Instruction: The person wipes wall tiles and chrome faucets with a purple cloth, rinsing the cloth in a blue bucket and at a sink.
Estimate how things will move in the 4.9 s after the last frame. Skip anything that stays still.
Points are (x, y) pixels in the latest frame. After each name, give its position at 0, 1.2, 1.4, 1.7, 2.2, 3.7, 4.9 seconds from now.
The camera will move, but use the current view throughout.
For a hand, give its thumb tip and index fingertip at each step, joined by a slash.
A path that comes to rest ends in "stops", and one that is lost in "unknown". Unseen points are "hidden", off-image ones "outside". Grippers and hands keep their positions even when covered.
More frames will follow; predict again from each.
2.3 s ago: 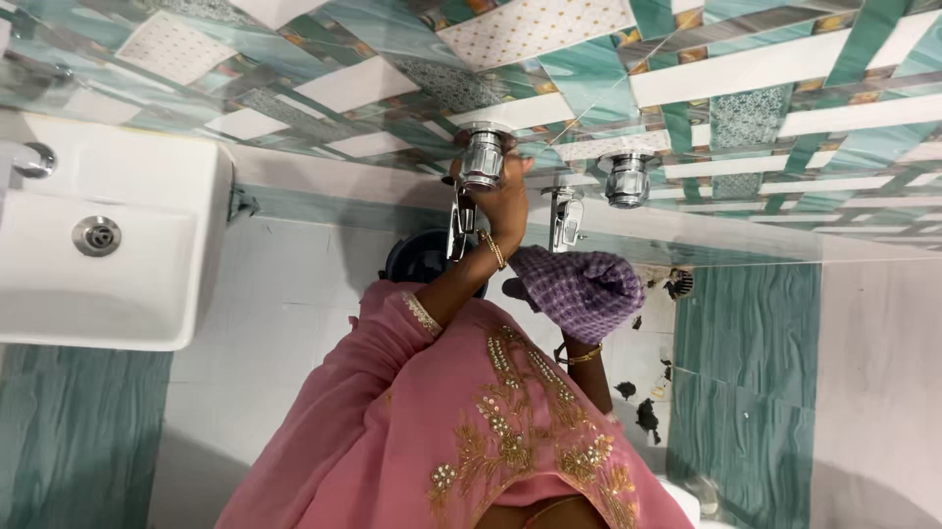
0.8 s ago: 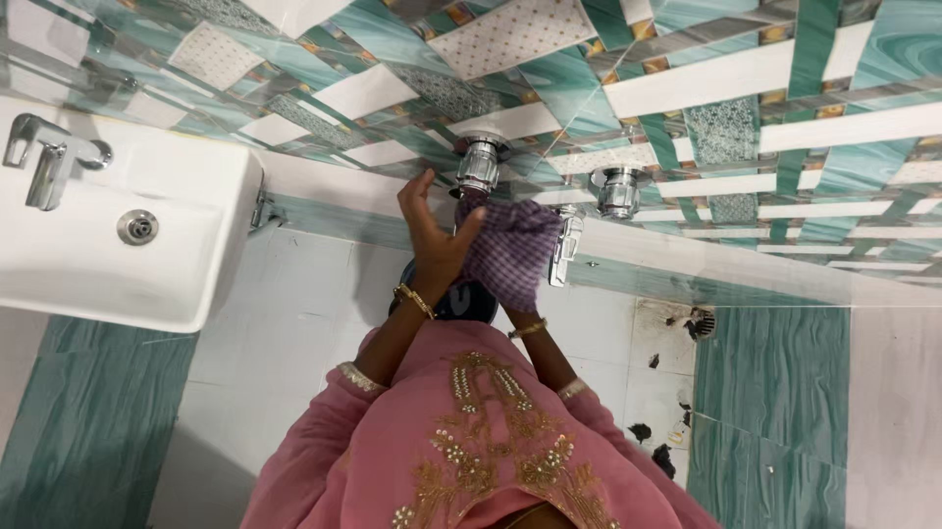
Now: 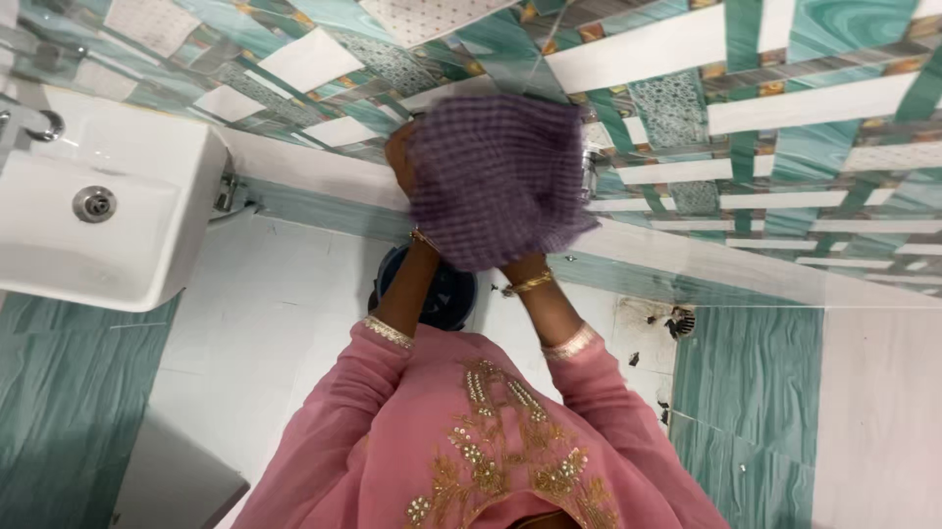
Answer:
purple checked cloth: (497, 179) (482, 225) (501, 257) (603, 212) (570, 177) (458, 153) (612, 226)
left hand: (469, 140)/(456, 126) (489, 212)/(470, 181) (486, 240)/(461, 214) (544, 218)/(529, 190) (486, 175)/(491, 163) (487, 173)/(475, 162) (432, 163)/(386, 133)
right hand: (493, 172)/(516, 145) (451, 224)/(451, 207) (494, 253)/(495, 238) (575, 217)/(583, 195) (548, 172)/(544, 149) (449, 146)/(445, 117) (617, 206)/(630, 181)

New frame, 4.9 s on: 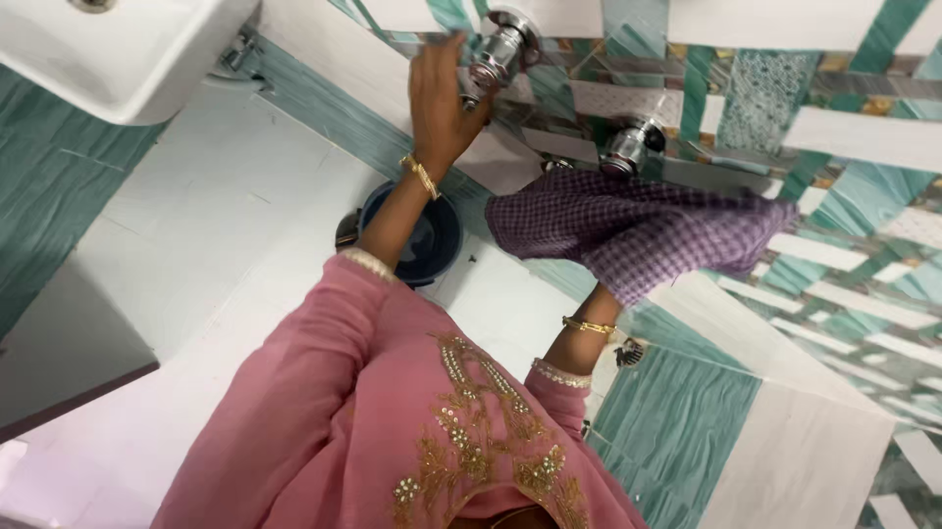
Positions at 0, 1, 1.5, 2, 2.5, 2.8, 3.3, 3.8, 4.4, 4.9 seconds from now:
purple checked cloth: (636, 226) (537, 265) (435, 212) (435, 217) (428, 234) (456, 199) (482, 181) (476, 190) (471, 219) (525, 104)
left hand: (494, 91)/(463, 37) (445, 196)/(438, 161) (410, 231)/(426, 203) (405, 250)/(417, 237) (347, 170)/(357, 152) (389, 132)/(368, 102) (442, 136)/(457, 117) (408, 153)/(395, 114) (370, 144)/(358, 123) (456, 46)/outside
right hand: (650, 209)/(672, 190) (515, 219)/(538, 205) (426, 186)/(443, 171) (418, 195)/(433, 180) (437, 235)/(453, 222) (478, 227)/(500, 216) (497, 204)/(513, 192) (478, 218)/(495, 206) (484, 241)/(506, 226) (552, 129)/(579, 120)

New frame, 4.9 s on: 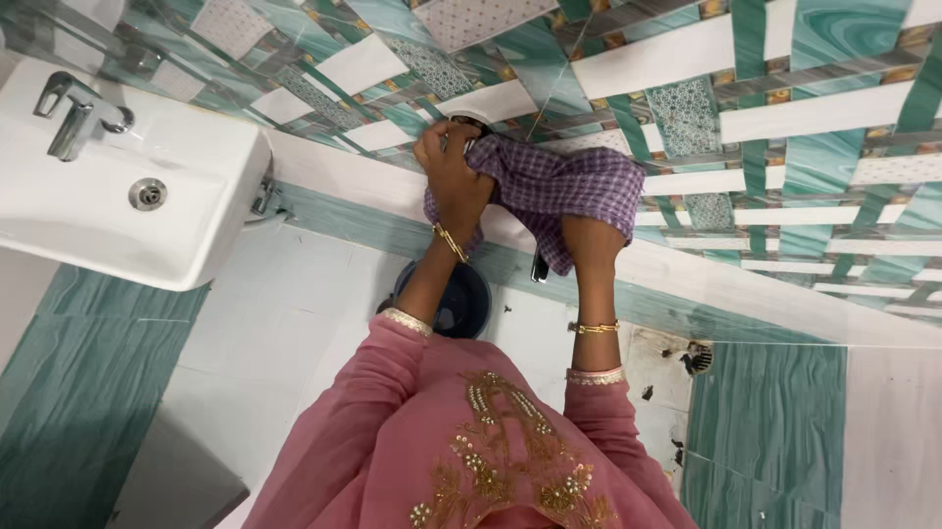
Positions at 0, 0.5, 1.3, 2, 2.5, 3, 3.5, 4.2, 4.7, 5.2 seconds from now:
purple checked cloth: (548, 188) (546, 189) (544, 154) (518, 223) (620, 204) (602, 206) (600, 222) (538, 189) (526, 219) (524, 221)
left hand: (480, 169)/(475, 131) (476, 161)/(472, 136) (487, 170)/(455, 146) (482, 223)/(454, 178) (526, 128)/(509, 122) (521, 131)/(504, 129) (535, 132)/(518, 135) (533, 181)/(524, 166) (511, 191)/(505, 186) (478, 232)/(473, 239)
right hand: (574, 195)/(593, 179) (580, 200)/(595, 184) (528, 172)/(528, 166) (533, 226)/(526, 213) (610, 194)/(627, 172) (587, 206)/(606, 180) (606, 198)/(627, 179) (525, 206)/(538, 168) (531, 196)/(541, 179) (560, 174)/(564, 164)

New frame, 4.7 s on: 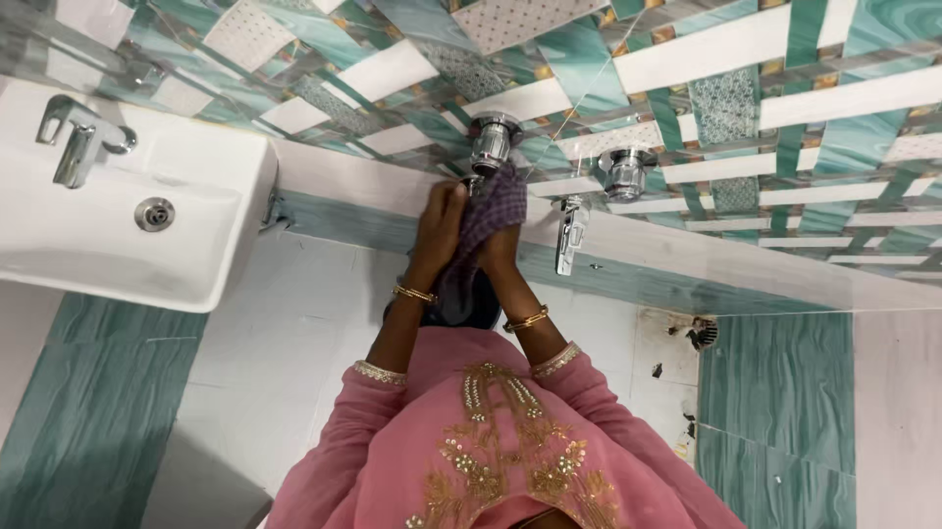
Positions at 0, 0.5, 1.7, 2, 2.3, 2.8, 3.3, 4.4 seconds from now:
purple checked cloth: (489, 220) (482, 224) (501, 204) (507, 207) (511, 216) (520, 200) (533, 182) (559, 198)
left hand: (465, 196)/(463, 190) (434, 241)/(431, 248) (460, 192)/(453, 181) (467, 193)/(458, 183) (471, 194)/(458, 185) (463, 163)/(448, 167) (519, 182)/(486, 141) (538, 184)/(510, 157)
right hand: (493, 196)/(504, 176) (515, 173)/(519, 162) (497, 189)/(501, 168) (497, 190)/(502, 169) (500, 190)/(506, 167) (515, 189)/(519, 163) (519, 186)/(522, 158) (519, 195)/(523, 175)

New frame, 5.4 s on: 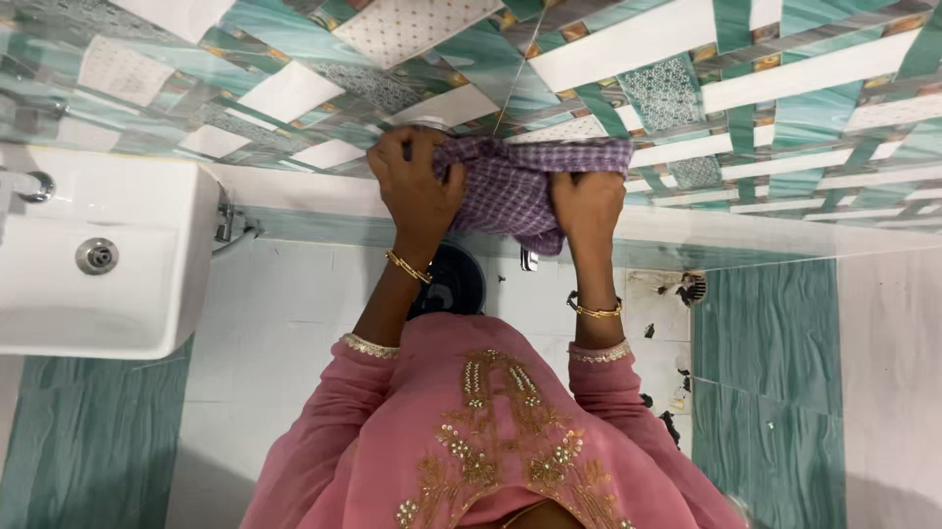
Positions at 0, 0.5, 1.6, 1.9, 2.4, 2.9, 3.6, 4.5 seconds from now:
purple checked cloth: (512, 185) (488, 190) (494, 182) (493, 176) (497, 185) (493, 186) (480, 189) (487, 194)
left hand: (455, 163)/(438, 141) (439, 161)/(448, 126) (429, 134)/(413, 137) (417, 135)/(412, 133) (434, 136)/(420, 143) (430, 145)/(414, 143) (408, 140)/(382, 135) (431, 144)/(417, 139)
right hand: (561, 164)/(572, 186) (554, 201)/(565, 201) (554, 167)/(568, 177) (553, 171)/(552, 179) (541, 174)/(552, 204) (545, 170)/(557, 201) (524, 176)/(541, 202) (533, 176)/(570, 173)

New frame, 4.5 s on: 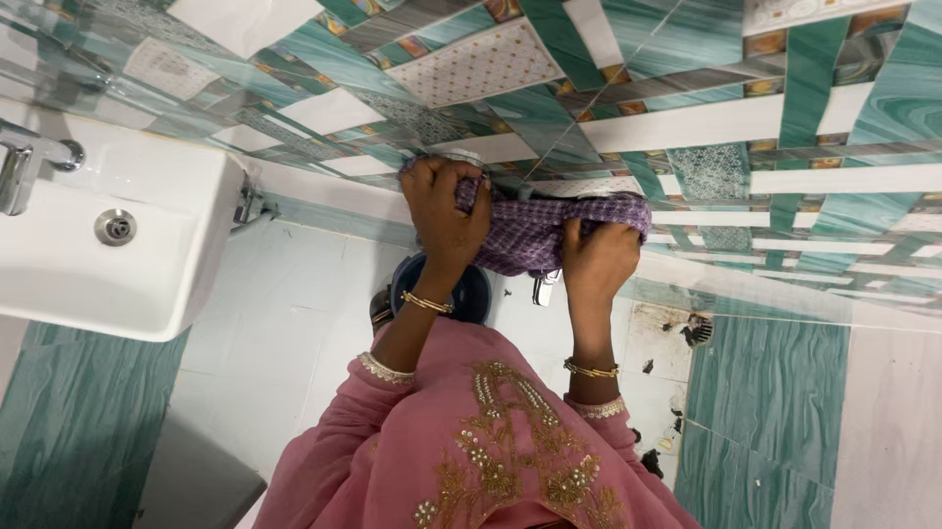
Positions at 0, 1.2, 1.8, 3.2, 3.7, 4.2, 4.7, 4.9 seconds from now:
purple checked cloth: (530, 232) (511, 216) (554, 232) (600, 263) (511, 330) (524, 265) (528, 258) (508, 252)
left hand: (486, 181)/(474, 175) (458, 153)/(427, 148) (496, 183)/(486, 189) (564, 295)/(554, 290) (457, 305)/(427, 316) (490, 283)/(450, 291) (557, 282)/(515, 288) (559, 271)/(520, 276)
right hand: (574, 218)/(612, 221) (560, 197)/(567, 201) (616, 213)/(642, 208) (645, 226)/(648, 223) (580, 272)/(592, 298) (595, 212)/(600, 212) (584, 214)/(587, 226) (568, 215)/(579, 212)

